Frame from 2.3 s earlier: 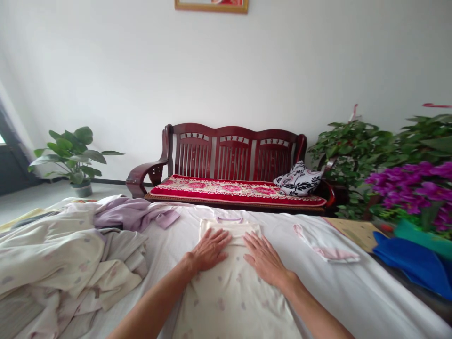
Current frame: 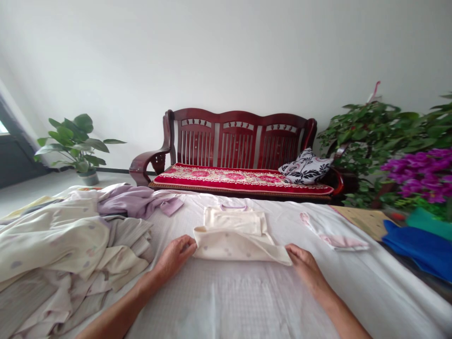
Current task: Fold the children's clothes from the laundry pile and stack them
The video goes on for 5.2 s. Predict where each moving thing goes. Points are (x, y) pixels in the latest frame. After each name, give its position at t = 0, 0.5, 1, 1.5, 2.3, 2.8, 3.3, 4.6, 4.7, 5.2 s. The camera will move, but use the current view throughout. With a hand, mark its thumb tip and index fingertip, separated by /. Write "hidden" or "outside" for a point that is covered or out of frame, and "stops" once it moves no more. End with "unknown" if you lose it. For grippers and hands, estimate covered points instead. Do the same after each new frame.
cream patterned child's shirt: (238, 237) (237, 238) (237, 240) (238, 241) (236, 232) (237, 219) (235, 220) (235, 221) (235, 220) (236, 214)
left hand: (196, 245)/(194, 253) (199, 244)/(196, 252) (195, 248)/(199, 235) (199, 257)/(203, 248) (199, 238)/(202, 237) (205, 202)/(206, 210) (208, 203)/(206, 209) (212, 210)/(213, 206) (211, 210)/(212, 205) (209, 204)/(209, 202)
right hand: (281, 250)/(281, 258) (278, 248)/(284, 258) (281, 253)/(279, 245) (280, 254)/(275, 251) (281, 246)/(276, 241) (267, 208)/(264, 210) (262, 208)/(262, 212) (257, 215)/(256, 208) (257, 214)/(256, 207) (264, 209)/(261, 207)

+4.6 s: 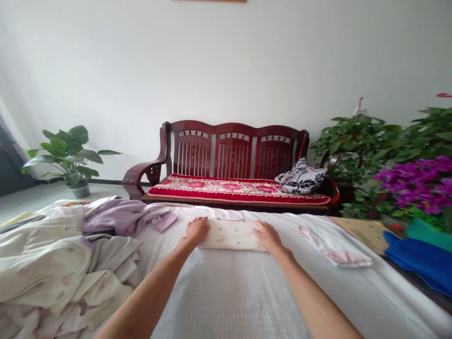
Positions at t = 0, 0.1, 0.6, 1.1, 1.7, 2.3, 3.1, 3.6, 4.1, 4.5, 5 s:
cream patterned child's shirt: (232, 235) (232, 235) (232, 228) (233, 258) (231, 256) (230, 251) (230, 215) (227, 257) (226, 255) (229, 252) (244, 256)
left hand: (208, 225)/(208, 220) (206, 224)/(207, 219) (204, 219)/(204, 216) (195, 261)/(201, 263) (217, 252)/(216, 236) (202, 238)/(200, 226) (195, 217)/(199, 212) (179, 260)/(193, 248) (199, 242)/(198, 245) (212, 239)/(212, 239) (251, 242)/(244, 240)
right hand: (255, 229)/(253, 222) (255, 228)/(253, 220) (261, 223)/(259, 220) (286, 268)/(273, 267) (245, 258)/(242, 239) (254, 245)/(251, 230) (267, 223)/(257, 215) (270, 258)/(256, 253) (227, 265)/(226, 246) (229, 267)/(228, 247) (234, 270)/(227, 253)

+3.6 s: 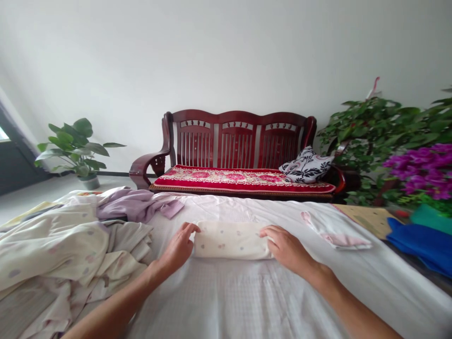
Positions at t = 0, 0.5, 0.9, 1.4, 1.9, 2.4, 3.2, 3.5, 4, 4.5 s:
cream patterned child's shirt: (232, 240) (230, 240) (237, 237) (262, 241) (273, 242) (273, 242) (262, 243) (267, 236) (268, 236) (311, 216)
left hand: (188, 242)/(200, 232) (205, 227)/(204, 230) (218, 224)/(218, 224) (254, 227)/(248, 225) (266, 235)/(262, 227) (261, 236)/(260, 223) (256, 235)/(250, 231) (253, 230)/(248, 218) (248, 230)/(242, 218) (247, 251)/(250, 242)
right hand: (273, 241)/(259, 237) (232, 247)/(231, 231) (234, 249)/(232, 232) (238, 252)/(232, 237) (273, 223)/(265, 220) (261, 226)/(256, 214) (260, 233)/(262, 219) (264, 227)/(270, 212) (262, 231)/(255, 222) (305, 214)/(303, 208)

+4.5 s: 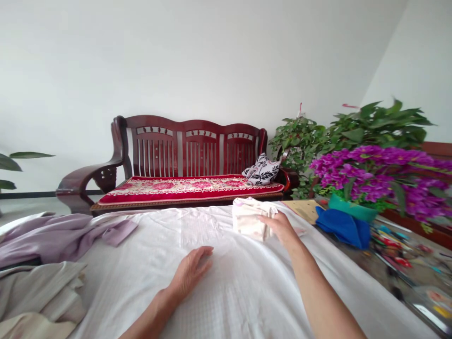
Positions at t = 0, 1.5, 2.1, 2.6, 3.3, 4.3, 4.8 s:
cream patterned child's shirt: (253, 218) (280, 220) (276, 222) (278, 225) stops
lilac child's pants: (60, 237) (60, 237) (60, 237) (60, 237) (60, 237) (14, 227) outside
left hand: (208, 262)/(212, 252) (207, 269)/(217, 265) (206, 266)/(216, 264) (209, 269)/(216, 263) (23, 292)/(52, 270) outside outside
right hand: (257, 215)/(256, 209) (294, 212)/(285, 208) (274, 216)/(273, 208) (218, 250)/(215, 241) stops

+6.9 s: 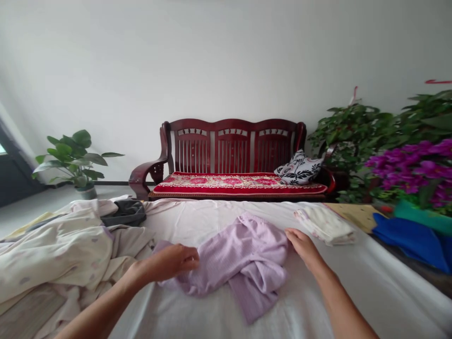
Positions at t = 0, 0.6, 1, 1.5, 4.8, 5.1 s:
lilac child's pants: (240, 259) (245, 260) (231, 266) (228, 252) (246, 249) (247, 249)
left hand: (196, 266)/(197, 270) (241, 241)/(243, 238) (243, 228)/(241, 230) (229, 201)/(239, 207) (186, 235)/(187, 228) (184, 234)/(182, 230)
right hand: (287, 229)/(283, 229) (278, 227)/(280, 223) (249, 231)/(238, 228) (247, 219)/(237, 216) (292, 233)/(291, 235) (297, 231)/(294, 225)

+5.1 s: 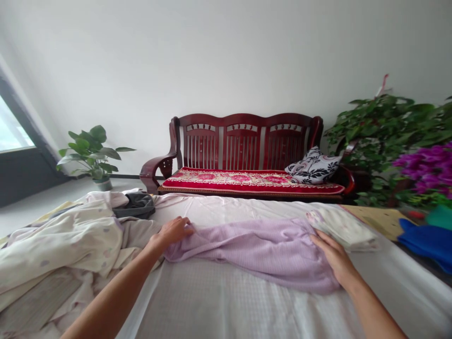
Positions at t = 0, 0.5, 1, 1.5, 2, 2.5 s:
left hand: (190, 229)/(189, 225) (171, 237)/(175, 235) (185, 255)/(187, 250) (179, 239)/(173, 245) (176, 236)/(178, 228) (181, 211)/(178, 209)

